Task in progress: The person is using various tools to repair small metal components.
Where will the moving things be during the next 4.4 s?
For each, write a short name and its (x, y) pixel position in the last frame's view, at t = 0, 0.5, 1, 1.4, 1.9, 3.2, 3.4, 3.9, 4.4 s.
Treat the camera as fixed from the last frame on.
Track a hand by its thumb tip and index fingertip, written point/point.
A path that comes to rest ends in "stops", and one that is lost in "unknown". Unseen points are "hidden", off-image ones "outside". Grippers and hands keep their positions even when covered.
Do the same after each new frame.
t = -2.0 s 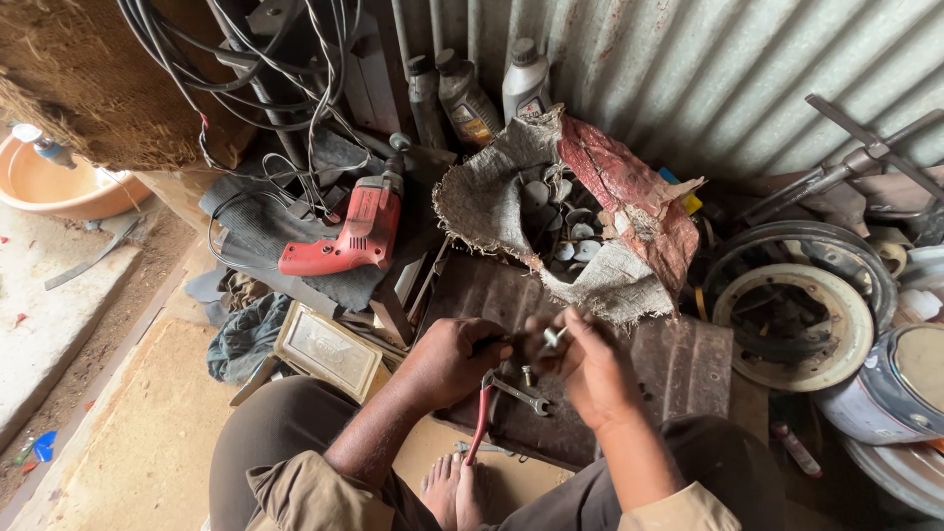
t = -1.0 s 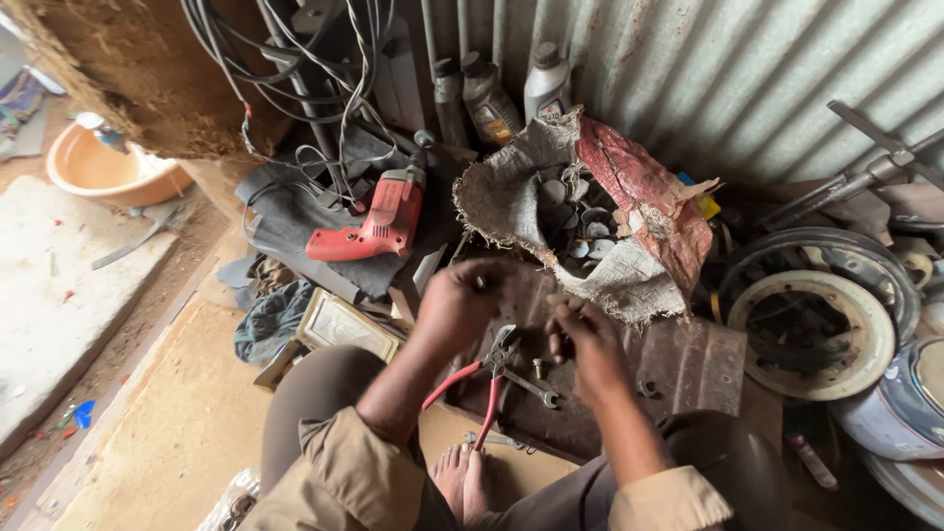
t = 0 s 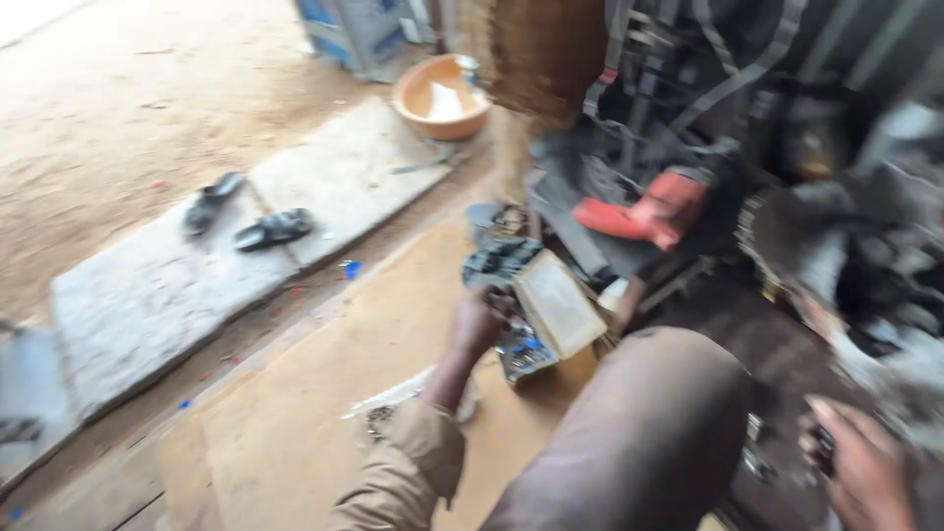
red-handled pliers: (715, 410) (715, 410) (715, 410) (715, 410) (715, 410) (757, 414) (767, 404) (730, 416) (746, 406)
bent valve stem with round base: hidden hidden hidden (729, 350) (794, 338) (695, 281) (709, 295) (729, 317) (743, 351)
small bolt with washer: (829, 431) (829, 452) (749, 434) (755, 442) hidden (846, 443) stops
left hand: (506, 298)/(503, 294) (491, 277)/(487, 277) (557, 215)/(565, 223) (758, 336)/(724, 328) (811, 328)/(804, 328) (664, 292)/(679, 307) (673, 304)/(691, 303) (695, 314)/(713, 316) (723, 347)/(727, 335)
right hand: (818, 403)/(807, 400) (824, 416)/(815, 413) (783, 432)/(782, 414) (775, 435)/(763, 426) (812, 452)/(806, 435) (765, 454)/(729, 412) (768, 459)/(728, 407) (753, 482)/(694, 421) (767, 470)/(708, 402)

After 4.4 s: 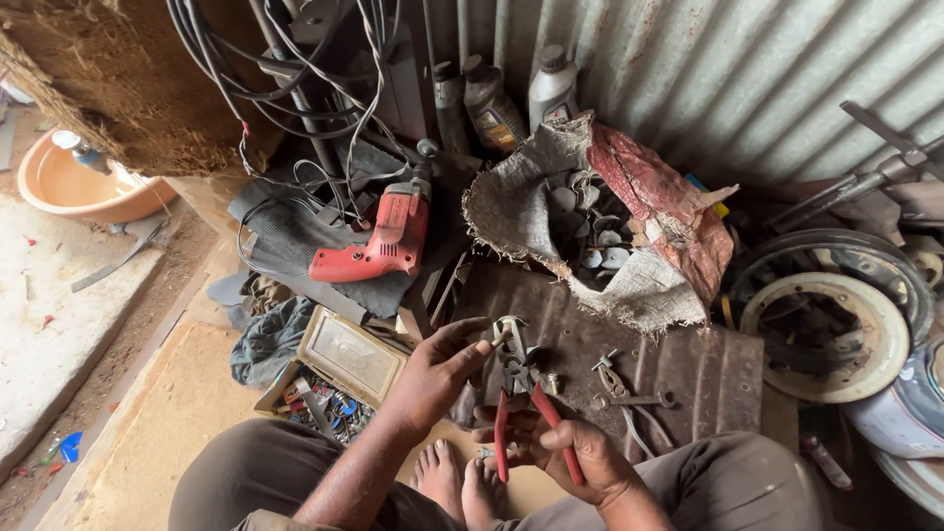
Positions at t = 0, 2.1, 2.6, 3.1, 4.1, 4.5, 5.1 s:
red-handled pliers: (519, 391) hidden hidden (542, 507) (533, 445) (526, 450) (521, 453)
bent valve stem with round base: (503, 333) (506, 478) (509, 475) (479, 452) (476, 356) (477, 355) (503, 381)
left hand: (485, 343)/(488, 323) (490, 495)/outside (494, 500)/(469, 519) (482, 476)/(445, 480) (443, 372)/(455, 414) (441, 372)/(453, 423) (471, 406)/(475, 436)

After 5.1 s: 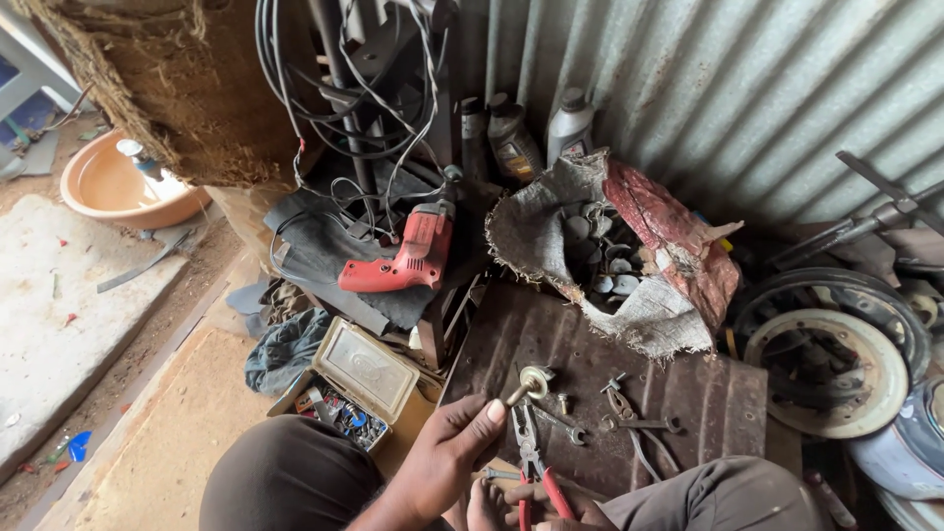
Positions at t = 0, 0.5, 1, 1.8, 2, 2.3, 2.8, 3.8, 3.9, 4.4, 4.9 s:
red-handled pliers: (533, 466) (532, 466) (562, 418) (656, 439) (553, 423) (555, 427) (544, 432) (554, 427) (553, 427) (547, 425) (531, 438)
bent valve stem with round base: (528, 385) (537, 397) (525, 391) (511, 357) (499, 357) (503, 361) (507, 364) (518, 370) (517, 370) (511, 366) (506, 356)
left hand: (497, 406)/(499, 436) (509, 423)/(499, 450) (493, 400)/(490, 439) (474, 376)/(481, 423) (472, 377)/(478, 423) (480, 386)/(485, 423) (500, 398)/(485, 413) (504, 402)/(480, 433) (504, 402)/(483, 434) (491, 398)/(493, 432) (490, 392)/(500, 418)
right hand: (543, 522)/(519, 492) (549, 516)/(534, 490) (559, 476)/(558, 446) (596, 447)/(597, 425) (577, 462)/(570, 435) (551, 484)/(543, 454) (542, 488)/(532, 445) (554, 487)/(540, 444) (554, 487)/(539, 445) (550, 487)/(534, 445) (539, 483)/(540, 467)

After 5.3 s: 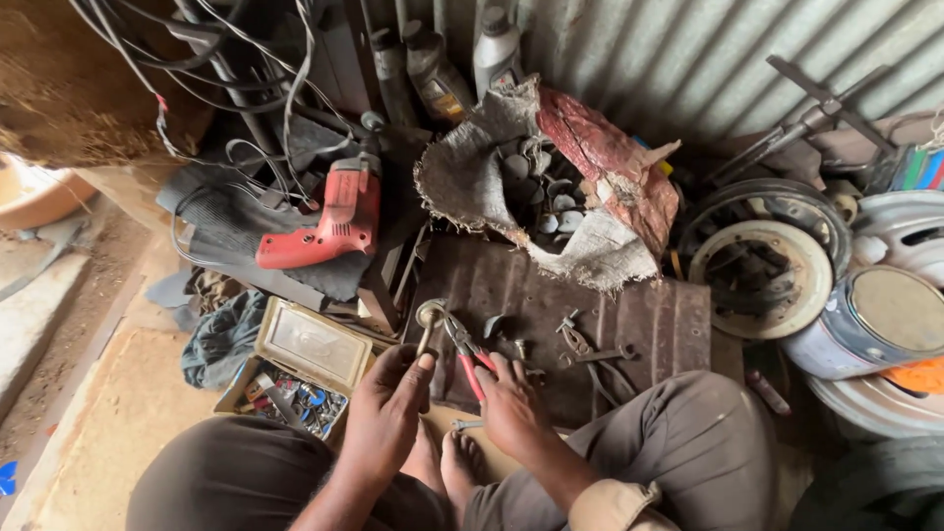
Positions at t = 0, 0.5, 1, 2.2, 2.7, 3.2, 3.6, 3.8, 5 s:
bent valve stem with round base: (429, 320) (432, 322) (441, 327) (453, 339) (468, 349) (482, 365) (491, 366) (494, 363) (507, 277)
dark open-ended wrench: (600, 355) (593, 355) (586, 356) (509, 384) (491, 381) (499, 384) hidden hidden (593, 345)
left hand: (428, 360)/(436, 362) (428, 354)/(429, 369) (430, 355)/(430, 345) (442, 365)/(441, 363) (457, 368)/(458, 379) (471, 386)/(481, 438) (483, 393)/(478, 445) (488, 392)/(485, 440) (503, 291)/(504, 284)
right hand: (485, 400)/(481, 368) (574, 324)/(573, 306) (592, 337)/(590, 326) (517, 378)/(501, 390) (490, 376)/(472, 388) (503, 374)/(500, 384) (510, 374)/(511, 378) (512, 372)/(513, 376) (575, 240)/(572, 238)

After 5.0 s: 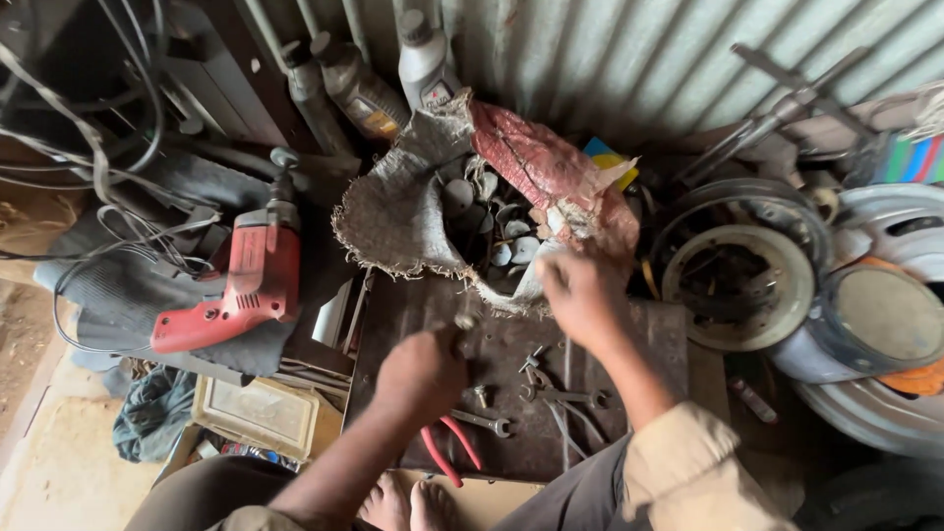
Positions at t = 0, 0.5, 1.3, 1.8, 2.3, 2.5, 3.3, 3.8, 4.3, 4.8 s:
bent valve stem with round base: (463, 324) hidden hidden hidden hidden hidden (370, 392) (355, 397) (371, 417) (411, 428)
silver open-ended wrench: (481, 422) (481, 422) (481, 422) (481, 422) (481, 422) (481, 422) (497, 384) (506, 443) (430, 467) (496, 428)
red and white woven sack of parts: (497, 207) (506, 198) (516, 203) (507, 209) (511, 207) (513, 216) stops
left hand: (457, 344)/(461, 330) (489, 343)/(496, 338) (480, 287)/(467, 299) (476, 358)/(484, 354) (472, 364)/(452, 346) (453, 337)/(442, 338) (328, 392)/(372, 354) (324, 407)/(347, 352) (345, 433)/(359, 374) (373, 411)/(410, 386)
right hand: (538, 273)/(535, 269) (593, 201)/(604, 170) (599, 202)/(596, 161) (550, 238)/(543, 223) (538, 228)/(535, 217) (524, 249)/(520, 239) (509, 412)/(512, 405) (526, 457)/(495, 447) (451, 478)/(424, 474) (518, 418)/(503, 408)

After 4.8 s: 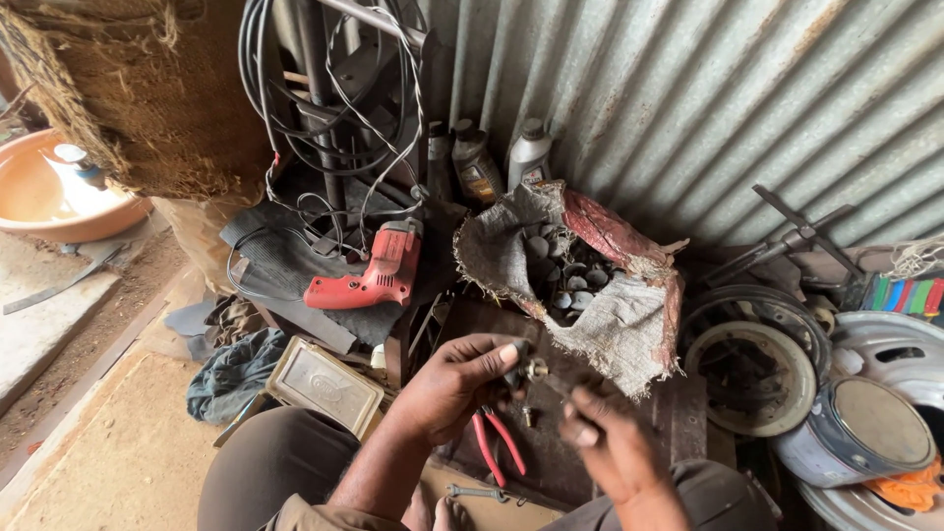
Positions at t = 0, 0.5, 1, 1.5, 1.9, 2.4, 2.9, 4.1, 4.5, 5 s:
bent valve stem with round base: (525, 367) (512, 366) (518, 356) (520, 378) (506, 346) (528, 358) (525, 350) stops
silver open-ended wrench: (568, 398) (541, 383) (554, 376) (568, 350) (552, 364) (592, 358) hidden hidden hidden hidden
left hand: (505, 347)/(526, 342) (507, 350)/(513, 355) (502, 336)/(512, 351) (522, 360)/(524, 369) (492, 331)/(507, 333) (516, 345)/(529, 342) (531, 362)/(532, 346) (531, 359)/(528, 344) stops
right hand: (584, 395)/(569, 390) (540, 396)/(529, 376) (570, 381)/(569, 369) (588, 337)/(571, 336) (581, 396)/(568, 372) (647, 352)/(623, 333) (551, 367)/(549, 379) (551, 373)/(546, 360) (557, 364)/(553, 361) (551, 369)/(547, 358)

